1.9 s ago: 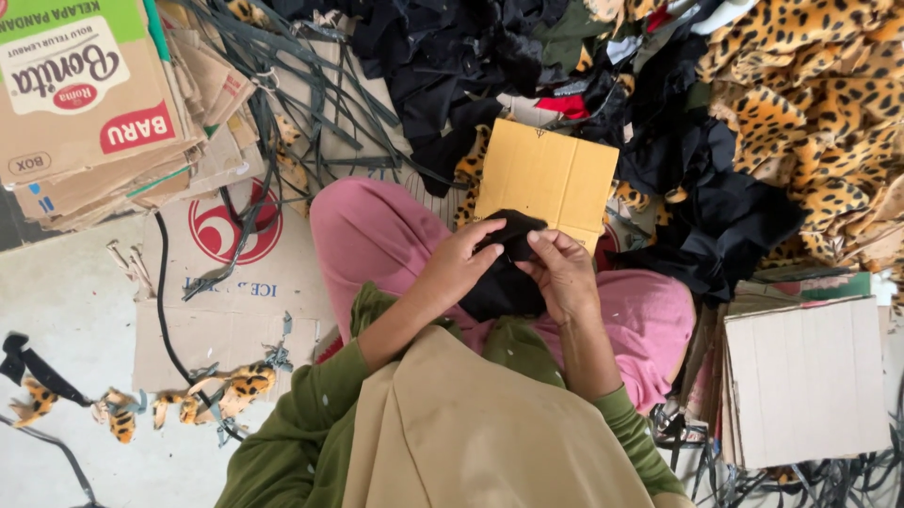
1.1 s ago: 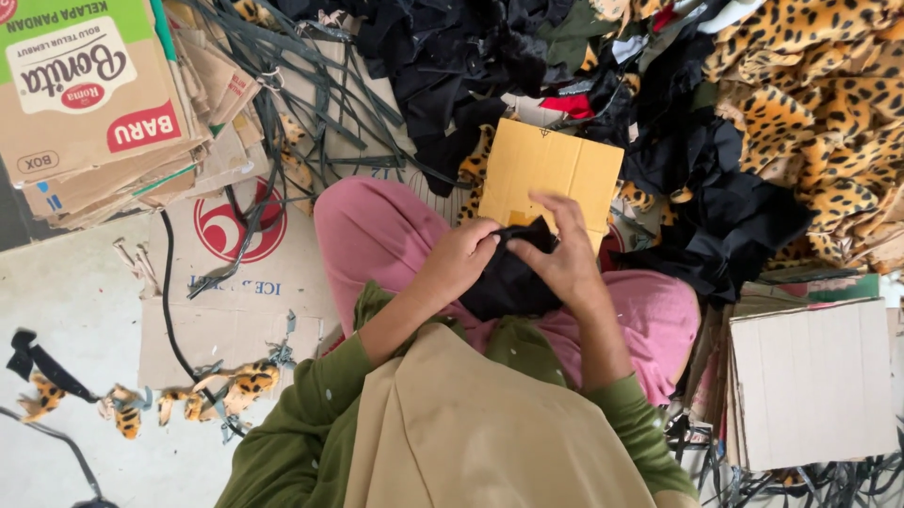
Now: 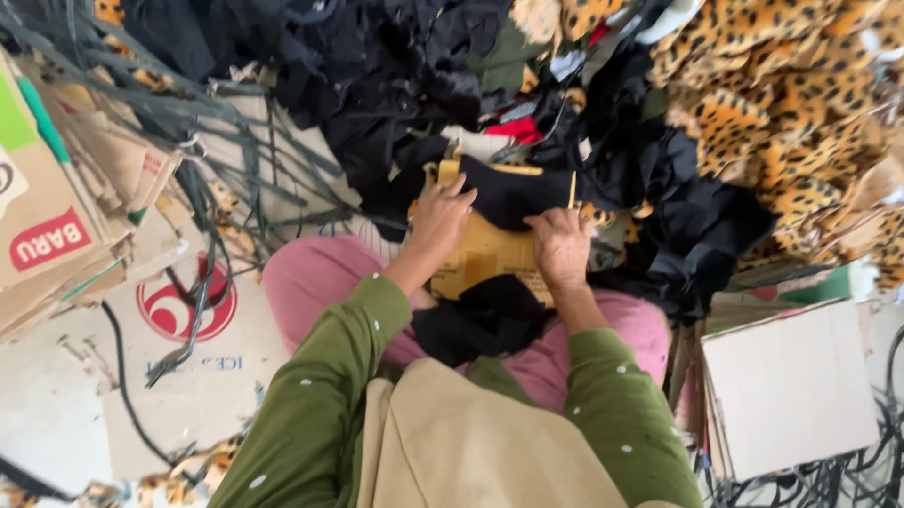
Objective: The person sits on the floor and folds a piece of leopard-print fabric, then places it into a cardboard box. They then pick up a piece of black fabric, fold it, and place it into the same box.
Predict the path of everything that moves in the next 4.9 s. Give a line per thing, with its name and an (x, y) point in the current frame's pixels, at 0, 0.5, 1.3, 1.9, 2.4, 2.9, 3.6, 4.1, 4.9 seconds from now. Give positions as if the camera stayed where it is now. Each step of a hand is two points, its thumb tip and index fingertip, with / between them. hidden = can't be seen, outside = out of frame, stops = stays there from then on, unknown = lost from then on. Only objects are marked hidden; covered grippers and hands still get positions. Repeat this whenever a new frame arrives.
black fabric piece: hidden (486, 302) (509, 322) (490, 294) (466, 287) (455, 203) (465, 225) stops
black fabric piece: hidden hidden hidden hidden hidden hidden (458, 328) (488, 319) (481, 330)
left hand: (470, 209)/(476, 194) (453, 252)/(459, 226) (474, 303)/(482, 288) (461, 291)/(468, 262) (439, 280)/(448, 267) (433, 250)/(444, 242) (452, 279)/(456, 257) (463, 307)/(477, 282) (461, 302)/(468, 274)
right hand: (535, 227)/(526, 225) (506, 308)/(510, 290) (512, 345)/(518, 318) (500, 316)/(502, 266) (495, 314)/(490, 296) (491, 208)/(476, 204) (472, 326)/(474, 304) (498, 302)/(505, 289) (487, 308)/(492, 283)

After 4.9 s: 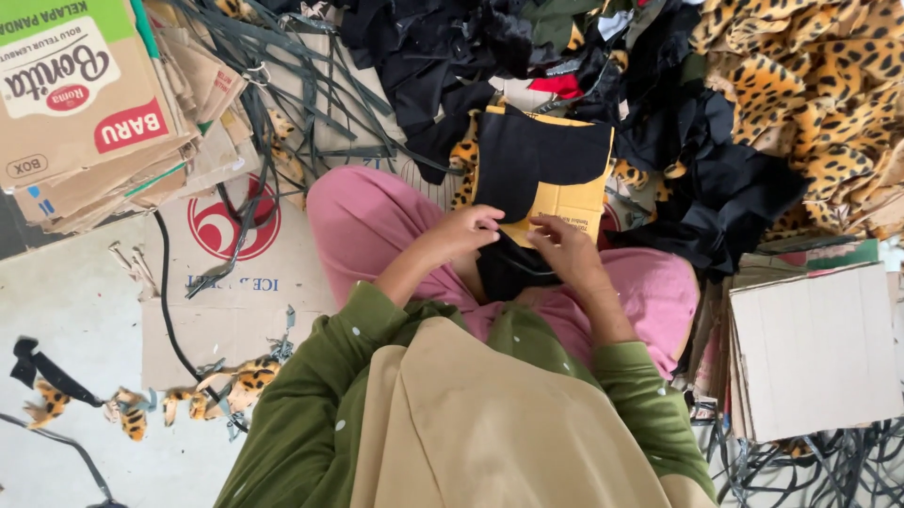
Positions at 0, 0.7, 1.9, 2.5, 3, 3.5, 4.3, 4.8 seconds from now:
black fabric piece: (514, 262) (495, 261) (462, 260) (532, 238) (642, 184) (631, 126) (620, 180) (602, 175)
left hand: (497, 234)/(505, 211) (473, 216)/(479, 196) (461, 223)/(475, 215) (487, 174)/(507, 165) (601, 153)/(620, 137) (539, 164)/(552, 145) (557, 216)/(576, 182) (510, 210)/(522, 169)
right hand: (523, 239)/(529, 217) (501, 244)/(512, 227) (516, 314)/(507, 292) (526, 242)/(529, 240) (580, 228)/(602, 210) (602, 168)/(616, 141) (584, 216)/(597, 205) (585, 162)/(599, 157)

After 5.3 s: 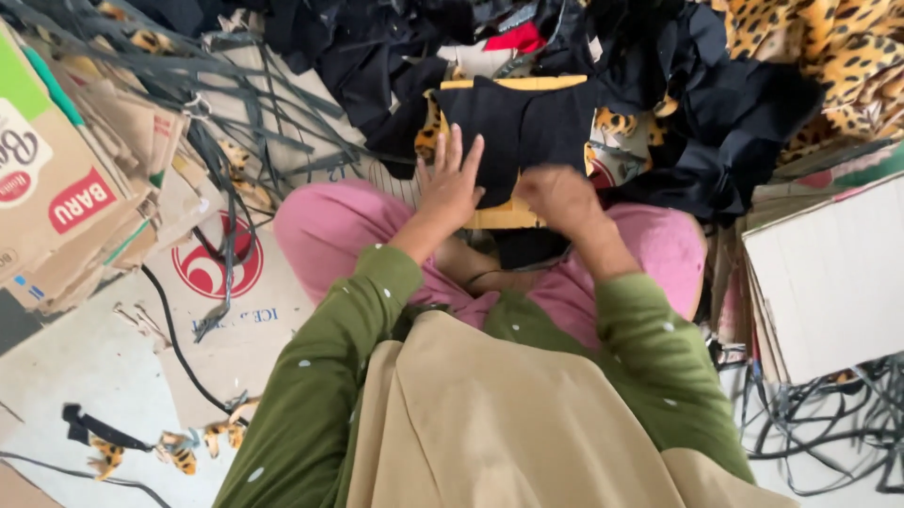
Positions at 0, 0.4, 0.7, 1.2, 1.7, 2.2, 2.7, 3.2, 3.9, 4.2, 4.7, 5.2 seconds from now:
black fabric piece: (530, 247) (510, 242) (501, 260) (501, 256) (508, 218) (621, 176) (503, 179) (481, 243) (489, 224) (514, 188) (511, 198) (497, 210)
left hand: (481, 190)/(480, 139) (474, 194)/(466, 148) (474, 202)/(474, 169) (457, 227)/(467, 209) (478, 204)/(486, 190) (471, 156)/(485, 148) (449, 168)/(451, 144) (467, 186)/(469, 158) (465, 182)/(476, 162) (447, 186)/(453, 171) (456, 212)/(463, 193) (488, 199)/(483, 170)
right hand: (515, 197)/(523, 192) (513, 248)/(530, 249) (517, 251)/(516, 246) (532, 206)/(530, 215) (533, 174)/(533, 186) (673, 134)/(673, 134) (497, 159)/(508, 151) (452, 201)/(461, 193) (532, 162)/(510, 174) (553, 156)/(572, 145) (551, 179)/(564, 157) (543, 148)/(547, 108)

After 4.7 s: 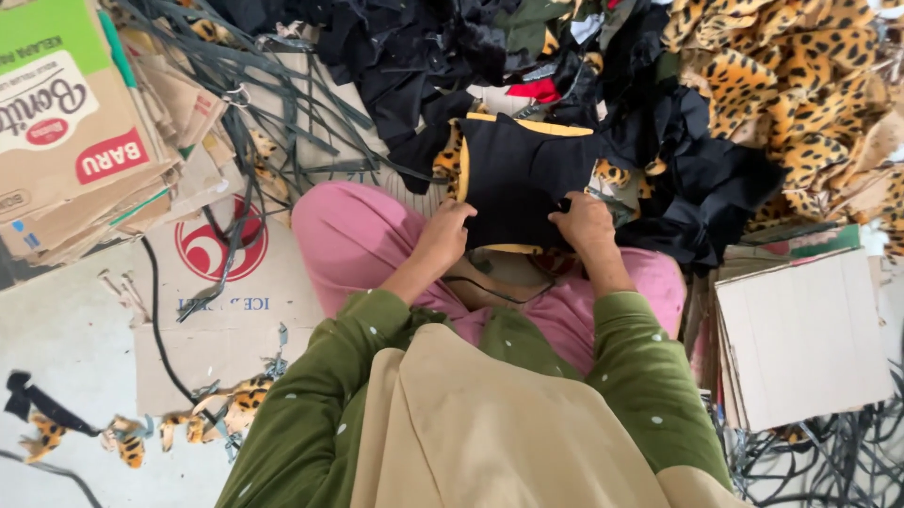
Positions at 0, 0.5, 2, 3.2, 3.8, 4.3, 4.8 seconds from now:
black fabric piece: hidden (592, 179) (512, 157) (538, 172) (482, 172) (533, 155) (539, 135)
left hand: (466, 226)/(475, 210) (503, 212)/(499, 189) (513, 158)/(502, 130) (457, 141)/(458, 134) (450, 133)/(455, 125) (495, 152)/(489, 145) (485, 147)/(484, 135)
right hand: (552, 213)/(565, 196) (563, 169)/(568, 139) (518, 139)/(517, 149) (627, 139)/(629, 136) (522, 169)/(516, 191) (572, 152)/(578, 158) (602, 162)/(607, 142)

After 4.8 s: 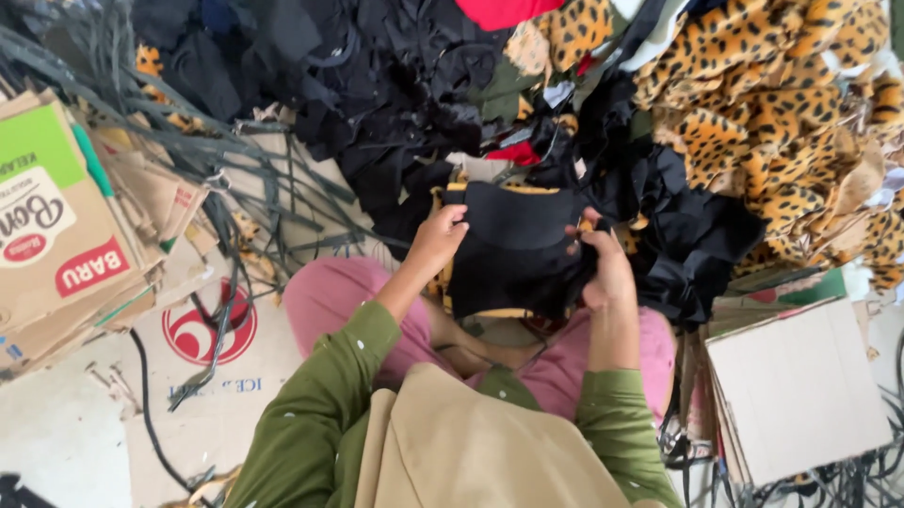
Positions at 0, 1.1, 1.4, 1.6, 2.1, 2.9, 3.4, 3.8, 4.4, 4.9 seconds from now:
black fabric piece: (517, 226) (511, 245) stops
black fabric piece: (582, 271) (495, 299) (553, 317) (535, 295) (512, 306) (477, 245) (465, 250) (467, 231) stops
black fabric piece: hidden hidden hidden hidden hidden hidden hidden (494, 304) (511, 320) (529, 309)
left hand: (466, 225)/(465, 209) (474, 271)/(477, 251) (471, 258)/(474, 236) (490, 276)/(495, 260) (500, 317)/(501, 284) (470, 306)/(456, 280) (447, 299)/(431, 266) (485, 292)/(480, 256) (458, 262)/(481, 279) (486, 276)/(484, 263)
right hand: (582, 237)/(585, 214) (498, 274)/(500, 237) (562, 277)/(563, 248) (506, 284)/(521, 226) (508, 301)/(504, 288) (474, 215)/(474, 203) (465, 205)/(469, 180) (505, 239)/(485, 230) (543, 280)/(535, 256) (549, 313)/(574, 283)

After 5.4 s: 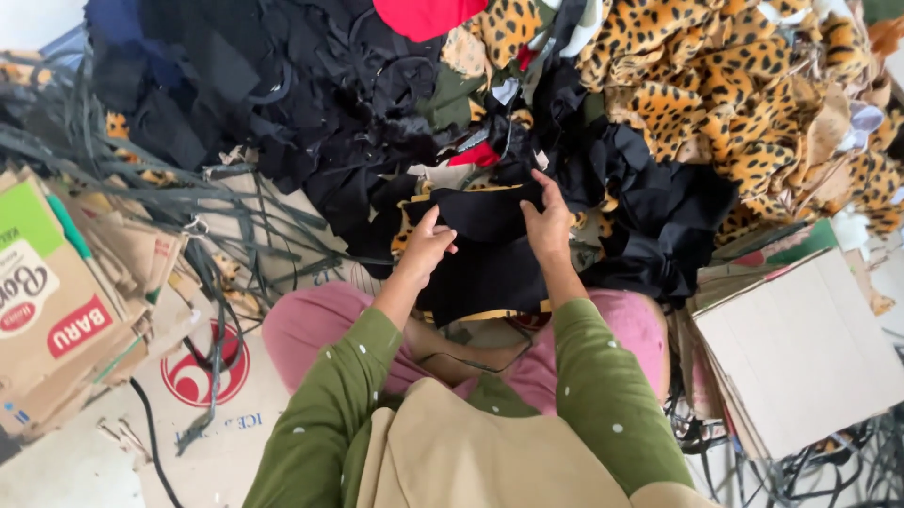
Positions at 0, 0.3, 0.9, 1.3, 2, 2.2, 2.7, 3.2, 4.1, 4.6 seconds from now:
bunch of black fabric scraps: hidden hidden (666, 248) (681, 244) (456, 287) (447, 288) (454, 304) (431, 298) (499, 241) (467, 286)
left hand: (451, 235)/(439, 210) (445, 243)/(431, 215) (497, 258)/(499, 228) (572, 281)/(576, 258) (423, 256)/(464, 260) (409, 263)/(448, 267) (427, 279)/(459, 275) (428, 286)/(435, 257) (452, 330)/(453, 302) (443, 302)/(448, 277)
right hand: (523, 202)/(537, 166) (516, 209)/(535, 169) (580, 237)/(595, 204) (694, 241)/(706, 241) (439, 354)/(439, 350) (459, 346)/(456, 327) (473, 275)/(486, 270) (424, 368)/(421, 357) (575, 219)/(547, 214) (508, 273)/(486, 266)

